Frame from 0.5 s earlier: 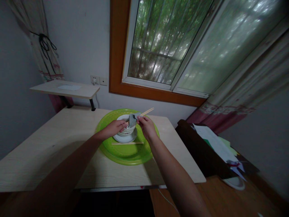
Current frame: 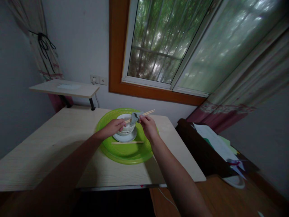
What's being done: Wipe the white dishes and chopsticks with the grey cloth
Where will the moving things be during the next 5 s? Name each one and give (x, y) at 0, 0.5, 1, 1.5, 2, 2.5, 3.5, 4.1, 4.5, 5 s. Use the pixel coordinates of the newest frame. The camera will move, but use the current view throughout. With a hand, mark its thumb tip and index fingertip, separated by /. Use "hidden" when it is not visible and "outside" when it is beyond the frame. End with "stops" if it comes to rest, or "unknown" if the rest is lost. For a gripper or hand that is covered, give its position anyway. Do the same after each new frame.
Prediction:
grey cloth: (135, 118) (145, 114) (130, 122) (137, 116) (139, 113) (127, 119) (135, 115) (137, 114) (135, 116) (133, 116)
right hand: (140, 116)/(141, 118) (150, 113)/(151, 116) (136, 119)/(137, 120) (143, 115)/(143, 117) (144, 112)/(145, 114) (132, 116)/(133, 117) (141, 113)/(142, 115) (142, 113)/(143, 115) (141, 113)/(142, 116) (140, 113)/(140, 116)

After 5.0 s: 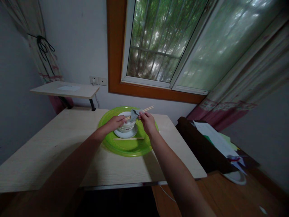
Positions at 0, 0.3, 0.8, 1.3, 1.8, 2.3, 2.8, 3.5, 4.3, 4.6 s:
grey cloth: (134, 115) (135, 115) (133, 119) (132, 121) (138, 118) (146, 117) (144, 114) (137, 117) (136, 118) (146, 114)
pair of wooden chopsticks: (139, 113) (142, 112) (136, 110) (130, 118) (131, 115) (129, 109) (135, 112) (138, 114) stops
left hand: (126, 120)/(125, 124) (126, 118)/(125, 123) (122, 112)/(121, 105) (126, 118)/(126, 117) (121, 114)/(122, 114) (119, 113)/(120, 114) (125, 117)/(126, 121) (127, 119)/(128, 122) stops
right hand: (140, 112)/(141, 115) (141, 112)/(142, 115) (136, 115)/(136, 116) (131, 121)/(131, 119) (140, 115)/(139, 114) (152, 111)/(156, 113) (150, 110)/(149, 111) (138, 117)/(140, 112) (137, 118)/(137, 115) (146, 113)/(146, 110)

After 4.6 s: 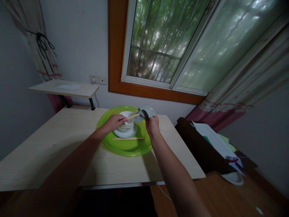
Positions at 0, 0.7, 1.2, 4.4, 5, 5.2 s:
grey cloth: (145, 114) (148, 113) (142, 115) (138, 137) (145, 126) (144, 125)
pair of wooden chopsticks: (138, 115) (137, 115) (136, 115) (125, 141) stops
pair of wooden chopsticks: (127, 139) (127, 139) (127, 139) (124, 141) (129, 126) (128, 125)
left hand: (127, 120)/(127, 122) (126, 120)/(126, 122) (125, 118)/(126, 120) (116, 139)/(115, 142) (121, 127)/(122, 126) (121, 126)/(121, 128)
right hand: (146, 113)/(146, 110) (148, 112)/(148, 110) (142, 114)/(143, 111) (141, 143)/(137, 138) (148, 128)/(146, 127) (146, 126)/(144, 125)

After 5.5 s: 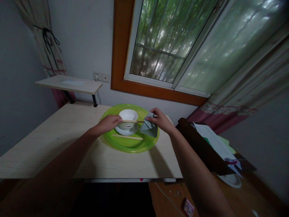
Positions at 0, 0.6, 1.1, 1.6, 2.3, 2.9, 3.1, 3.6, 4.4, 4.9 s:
grey cloth: (149, 125) (135, 119) (137, 120) (135, 122) (133, 126) (135, 123) (129, 123) (140, 125) (136, 126) (135, 126)
pair of wooden chopsticks: (133, 121) (135, 122) (135, 122) (135, 122) (136, 121) (136, 119) (139, 119) (129, 116) (130, 119) (133, 120)
left hand: (122, 120)/(122, 123) (125, 121)/(125, 123) (128, 121)/(130, 120) (128, 124)/(128, 125) (125, 118)/(124, 121) (124, 117)/(123, 119) (126, 118)/(125, 119) (116, 115)/(116, 116) (119, 117)/(118, 118) (121, 119)/(122, 119)
right hand: (146, 118)/(150, 113) (140, 114)/(137, 111) (138, 112)/(138, 110) (140, 107)/(143, 107) (133, 121)/(132, 120) (135, 119)/(135, 119) (131, 119)/(132, 119) (139, 120)/(139, 121) (136, 121)/(136, 121) (136, 122)/(135, 122)

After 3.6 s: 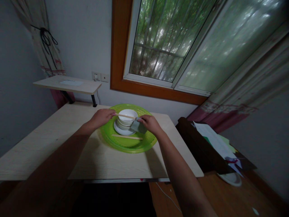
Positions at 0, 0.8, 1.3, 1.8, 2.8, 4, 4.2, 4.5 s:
grey cloth: (139, 125) (135, 126) (134, 127) (139, 127) (141, 126) (139, 117) (139, 117) (137, 118)
pair of wooden chopsticks: (128, 116) (129, 119) (132, 120) (130, 120) (129, 119) (141, 113) (140, 113) (135, 115)
left hand: (115, 115)/(115, 116) (117, 118)/(117, 119) (120, 119)/(121, 120) (118, 118)/(117, 120) (116, 117)/(116, 120) (129, 123)/(127, 125) (125, 118)/(126, 117) (123, 112)/(122, 103)
right hand: (138, 120)/(138, 121) (135, 121)/(135, 121) (135, 122)/(134, 123) (138, 122)/(137, 122) (141, 121)/(140, 121) (143, 110)/(141, 112) (141, 111)/(139, 112) (135, 117)/(134, 116)

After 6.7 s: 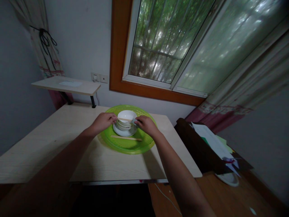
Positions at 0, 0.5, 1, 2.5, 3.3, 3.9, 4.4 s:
grey cloth: (135, 123) (132, 123) (138, 124) (134, 117) (128, 126) (136, 125) (146, 117)
pair of wooden chopsticks: (128, 120) (130, 123) (127, 120) (131, 125) (131, 124) (127, 122) (126, 119)
left hand: (117, 118)/(117, 121) (120, 119)/(121, 123) (115, 118)/(115, 121) (121, 122)/(121, 125) (122, 122)/(123, 123) (115, 119)/(114, 123) (113, 118)/(109, 123)
right hand: (135, 122)/(134, 122) (132, 123)/(131, 123) (138, 123)/(137, 122) (134, 115)/(133, 114) (126, 126)/(126, 124) (136, 125)/(135, 123) (146, 117)/(146, 115)

